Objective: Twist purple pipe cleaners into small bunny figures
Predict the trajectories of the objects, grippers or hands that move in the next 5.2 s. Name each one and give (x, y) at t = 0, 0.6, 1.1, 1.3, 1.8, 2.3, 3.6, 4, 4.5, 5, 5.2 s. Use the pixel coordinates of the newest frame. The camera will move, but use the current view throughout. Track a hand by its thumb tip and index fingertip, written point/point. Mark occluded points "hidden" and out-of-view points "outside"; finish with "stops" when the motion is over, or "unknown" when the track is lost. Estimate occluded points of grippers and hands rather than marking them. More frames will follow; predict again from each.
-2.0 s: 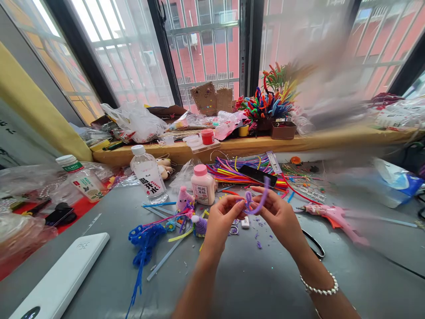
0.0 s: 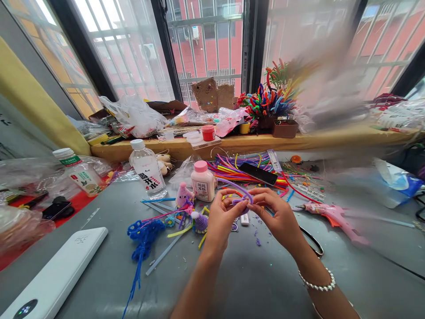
purple pipe cleaner with loops: (243, 198) (245, 198) (248, 198) (248, 198) (251, 204) (250, 207) (249, 207) (252, 201) (256, 201) (252, 201) (249, 196)
left hand: (248, 201)/(236, 193) (251, 201)/(244, 193) (251, 203)/(241, 193) (253, 205)/(244, 195) (246, 198)/(245, 197) (243, 203)/(246, 200) (243, 202)/(246, 200) (248, 200)/(250, 193) (251, 203)/(253, 192) (251, 205)/(249, 195) (247, 200)/(245, 193)
right hand: (251, 205)/(250, 207) (254, 200)/(254, 203) (258, 196)/(254, 200) (257, 198)/(258, 188) (248, 204)/(248, 197) (248, 205)/(248, 209) (247, 206)/(248, 210) (249, 201)/(248, 204) (252, 198)/(248, 200) (250, 199)/(247, 204) (257, 194)/(247, 197)

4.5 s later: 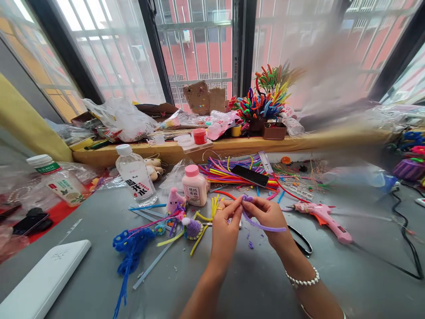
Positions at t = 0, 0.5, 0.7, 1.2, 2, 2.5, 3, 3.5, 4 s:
purple pipe cleaner with loops: (246, 205) (243, 204) (240, 200) (237, 198) (239, 200) (239, 200) (240, 202) (243, 202) (243, 201)
left hand: (242, 206)/(244, 196) (242, 208)/(240, 198) (238, 204)/(236, 197) (237, 202)/(236, 196) (240, 209)/(235, 204) (239, 206)/(236, 201) (240, 206)/(239, 204) (245, 206)/(244, 203) (242, 206)/(243, 202)

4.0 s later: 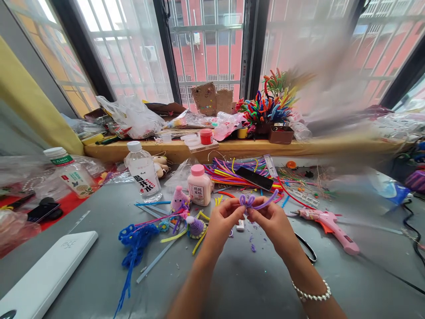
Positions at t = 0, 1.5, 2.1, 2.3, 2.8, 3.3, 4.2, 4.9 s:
right hand: (246, 208)/(249, 207) (244, 209)/(244, 211) (250, 206)/(247, 207) (249, 208)/(246, 211) (245, 208)/(242, 207) (250, 206)/(247, 206) (252, 202)/(249, 204) (249, 205)/(243, 200)

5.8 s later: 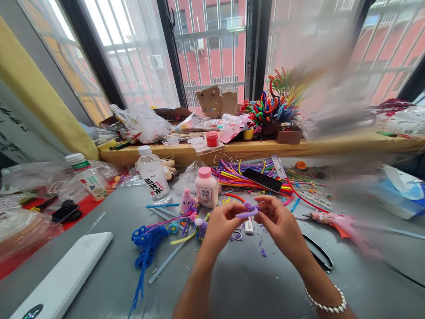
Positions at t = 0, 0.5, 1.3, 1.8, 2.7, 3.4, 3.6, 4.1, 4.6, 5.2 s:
purple pipe cleaner with loops: (248, 210) (248, 202) (252, 211) (251, 217) (252, 206) (250, 204) (251, 202) (246, 200) (252, 202) (253, 202)
left hand: (251, 215)/(248, 211) (253, 208)/(249, 210) (256, 214)/(250, 215) (253, 217)/(249, 220) (250, 208)/(246, 205) (250, 206)/(244, 204) (250, 205)/(244, 204) (243, 202)/(239, 203) (250, 206)/(245, 206) (252, 206)/(248, 207)
right hand: (253, 211)/(253, 202) (253, 207)/(253, 202) (256, 213)/(252, 212) (255, 216)/(249, 218) (251, 212)/(251, 220) (250, 210)/(252, 216) (251, 209)/(252, 211) (251, 211)/(247, 206) (255, 207)/(254, 207) (256, 207)/(257, 209)

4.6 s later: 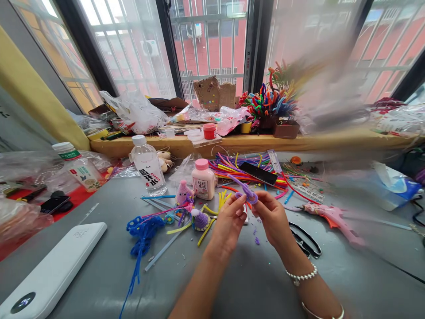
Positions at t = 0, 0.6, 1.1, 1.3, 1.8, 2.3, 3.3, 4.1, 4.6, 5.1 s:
right hand: (252, 199)/(251, 199) (253, 198)/(254, 201) (254, 199)/(254, 202) (253, 199)/(254, 202) (256, 204)/(258, 207) (256, 201)/(256, 202) (255, 204)/(255, 205) (253, 205)/(253, 208) (253, 204)/(254, 202) (251, 204)/(253, 208)

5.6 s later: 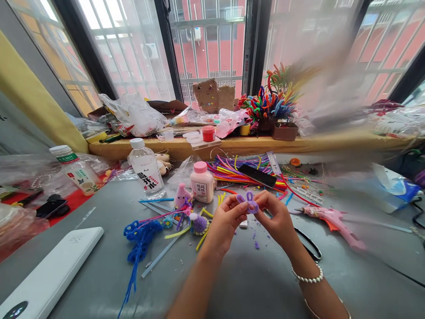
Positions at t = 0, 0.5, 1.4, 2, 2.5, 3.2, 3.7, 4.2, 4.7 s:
purple pipe cleaner with loops: (249, 202) (245, 203) (248, 205) (249, 204) (250, 202) (251, 205) (254, 197) (255, 201) (253, 213)
left hand: (248, 205)/(243, 202) (246, 203)/(241, 201) (244, 201)/(244, 202) (241, 200)/(243, 200) (246, 201)/(251, 200) (247, 210)/(250, 215) (248, 205)/(249, 208) (248, 208)/(253, 208) (249, 207)/(248, 211)
right hand: (251, 208)/(256, 212) (252, 199)/(251, 201) (252, 204)/(252, 208) (252, 202)/(251, 205) (256, 201)/(252, 203) (255, 203)/(252, 206) (249, 202)/(250, 208) (251, 207)/(257, 217) (250, 218)/(255, 228)

